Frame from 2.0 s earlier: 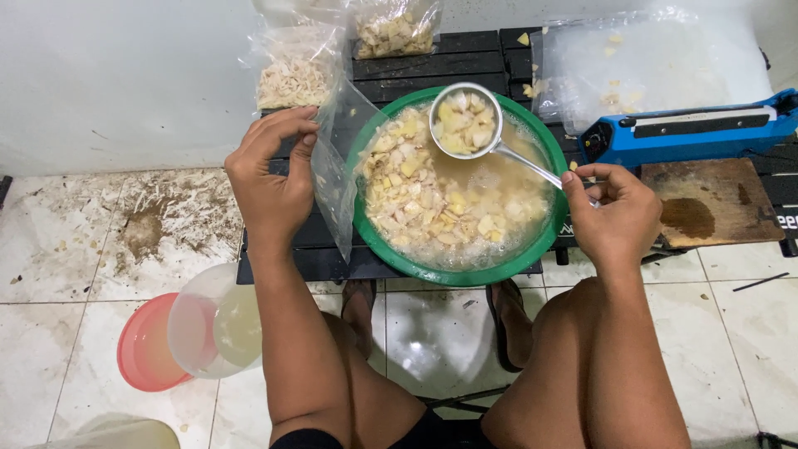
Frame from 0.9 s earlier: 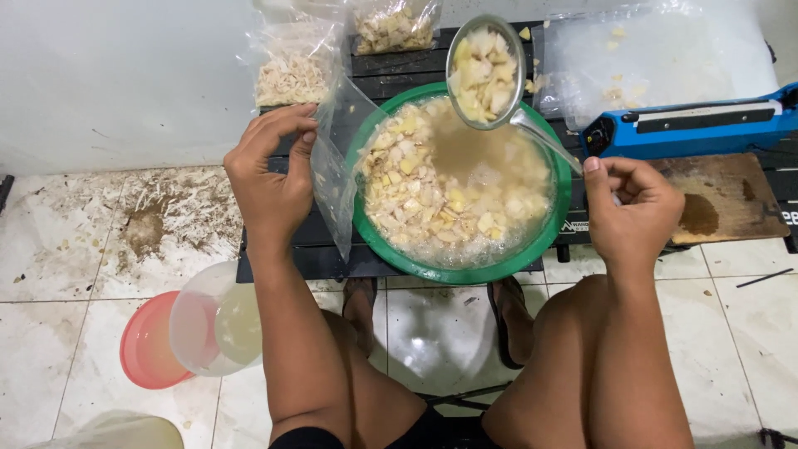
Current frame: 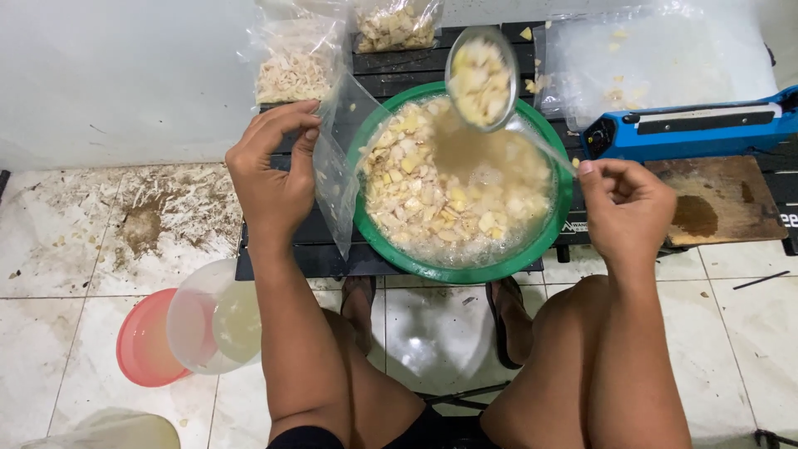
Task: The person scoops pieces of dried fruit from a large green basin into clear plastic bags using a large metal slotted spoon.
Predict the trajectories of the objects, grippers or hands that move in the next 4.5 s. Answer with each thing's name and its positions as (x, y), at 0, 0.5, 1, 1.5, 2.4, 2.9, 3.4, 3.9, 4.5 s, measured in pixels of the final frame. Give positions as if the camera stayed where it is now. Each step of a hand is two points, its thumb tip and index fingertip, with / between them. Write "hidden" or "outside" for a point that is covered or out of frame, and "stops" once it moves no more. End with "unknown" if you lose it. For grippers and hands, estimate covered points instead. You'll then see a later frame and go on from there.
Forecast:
metal strainer ladle: (489, 87) (471, 122) (473, 127) (470, 113) (483, 95) (495, 78) (491, 81) (478, 100) (480, 107)
right hand: (585, 162)/(587, 166) (572, 170)/(577, 172) (570, 172)/(579, 173) (569, 169)/(576, 169) (581, 165)/(584, 167) (592, 160)/(592, 164) (588, 160)/(589, 164) (576, 167)/(581, 166) (576, 168)/(582, 167)

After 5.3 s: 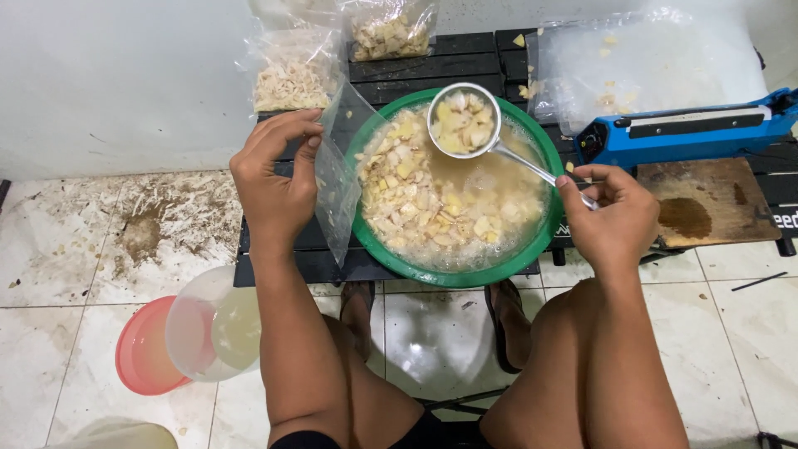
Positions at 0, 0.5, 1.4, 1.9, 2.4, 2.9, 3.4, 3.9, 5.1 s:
metal strainer ladle: (473, 126) (476, 110) (481, 92) (493, 81) (491, 80) (485, 90) (474, 112) (473, 125) (486, 97)
right hand: (563, 178)/(576, 174) (569, 174)/(576, 172) (573, 167)/(578, 169) (583, 165)/(585, 169) (582, 166)/(583, 169) (576, 168)/(578, 170) (567, 175)/(573, 171) (564, 180)/(574, 173) (573, 176)/(572, 178)

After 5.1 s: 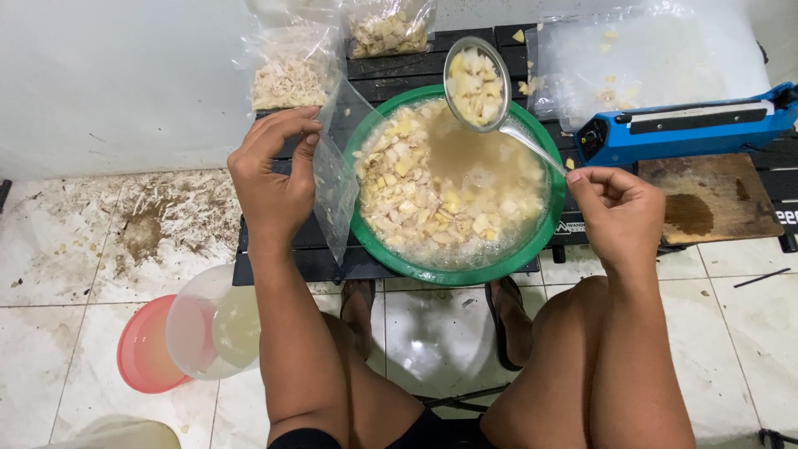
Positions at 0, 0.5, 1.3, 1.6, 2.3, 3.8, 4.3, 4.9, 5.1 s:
metal strainer ladle: (484, 92) (423, 73) (338, 149) (329, 161) (308, 181) (330, 170) (331, 170) (348, 171) (344, 163)
clear plastic bag: (339, 167) (324, 174) (311, 194) (303, 199) (290, 215) (303, 208) (300, 209) (310, 208) (302, 206)
left hand: (313, 127)/(321, 127) (305, 133)/(313, 126) (290, 140)/(290, 134) (288, 148)/(287, 145) (287, 155)/(287, 157) (292, 160)/(297, 133) (298, 159)/(308, 163) (316, 164)/(315, 165) (303, 160)/(304, 165)
right hand: (572, 173)/(571, 174) (575, 123)/(584, 110) (448, 110)/(463, 91) (431, 129)/(440, 118) (413, 133)/(404, 145) (468, 160)/(420, 157) (462, 172)/(418, 166) (487, 195)/(439, 179) (488, 189)/(437, 172)

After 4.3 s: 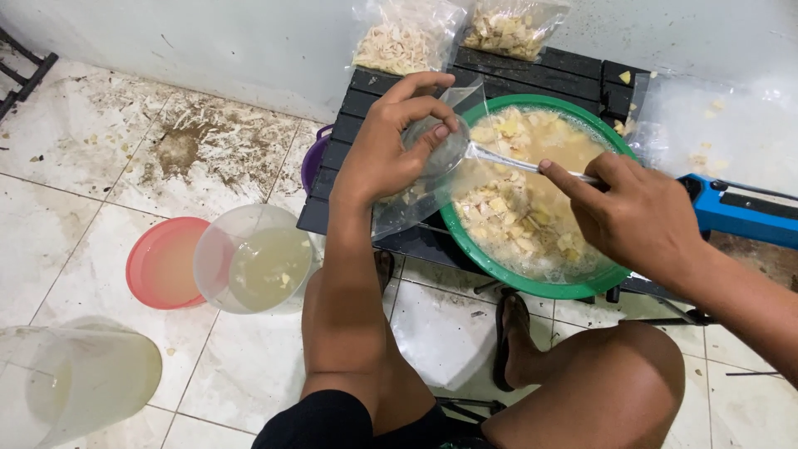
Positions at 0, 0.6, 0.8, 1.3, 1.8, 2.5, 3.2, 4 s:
metal strainer ladle: (448, 147) (455, 153) (458, 144) (462, 132) (522, 111) (461, 143) (463, 138) (525, 127)
right hand: (577, 188)/(544, 169) (587, 217)/(551, 188) (594, 212)/(555, 181) (603, 197)/(563, 166) (714, 105)/(686, 69) (612, 140)/(581, 126) (602, 151)/(567, 134) (698, 119)/(676, 85)

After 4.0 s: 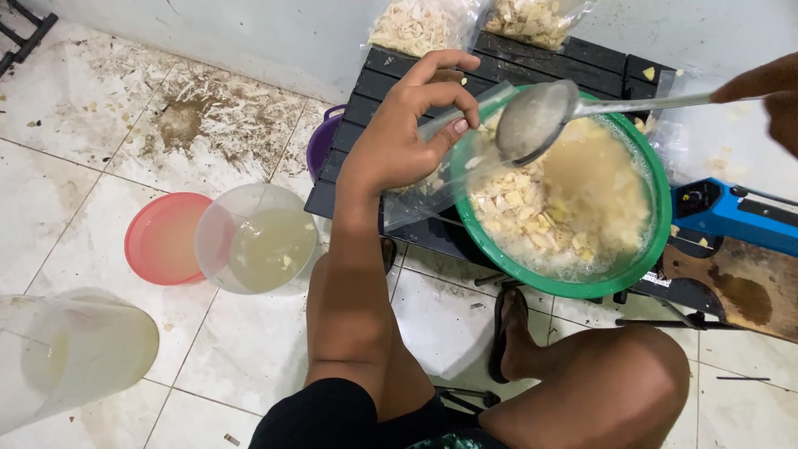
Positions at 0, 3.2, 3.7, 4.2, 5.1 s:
metal strainer ladle: (544, 120) hidden hidden hidden (365, 85)
clear plastic bag: (454, 165) (379, 128) (376, 124) (378, 130) (361, 130)
left hand: (467, 122)/(473, 130) (366, 86)/(366, 92) (355, 89)/(360, 91) (352, 86)/(355, 90) (340, 79)/(346, 82)

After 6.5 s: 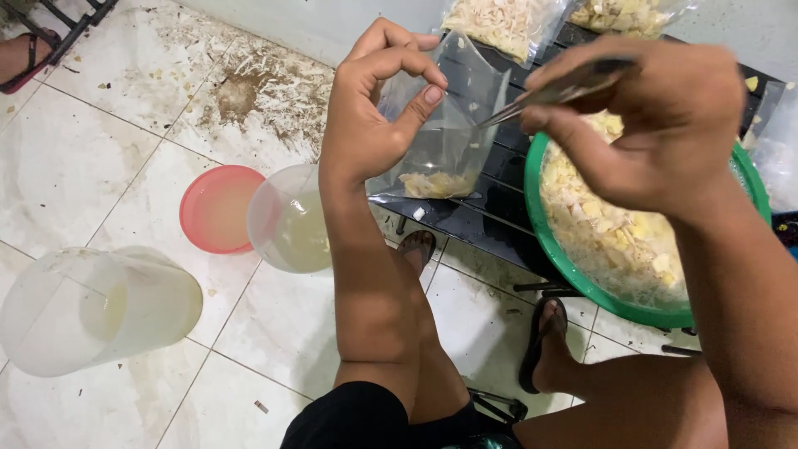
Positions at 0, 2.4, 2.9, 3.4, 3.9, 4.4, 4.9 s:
metal strainer ladle: (443, 131) hidden (490, 76) (625, 108) (744, 137) (746, 119) (688, 165)
clear plastic bag: (446, 125) (456, 131) (463, 132) (501, 231) (562, 140) (604, 192) (594, 195)
left hand: (442, 82)/(441, 86) (458, 96)/(456, 97) (472, 84)/(471, 87) (620, 141)/(627, 139) (669, 224)/(679, 200) (604, 143)/(579, 118) (568, 156)/(543, 185)

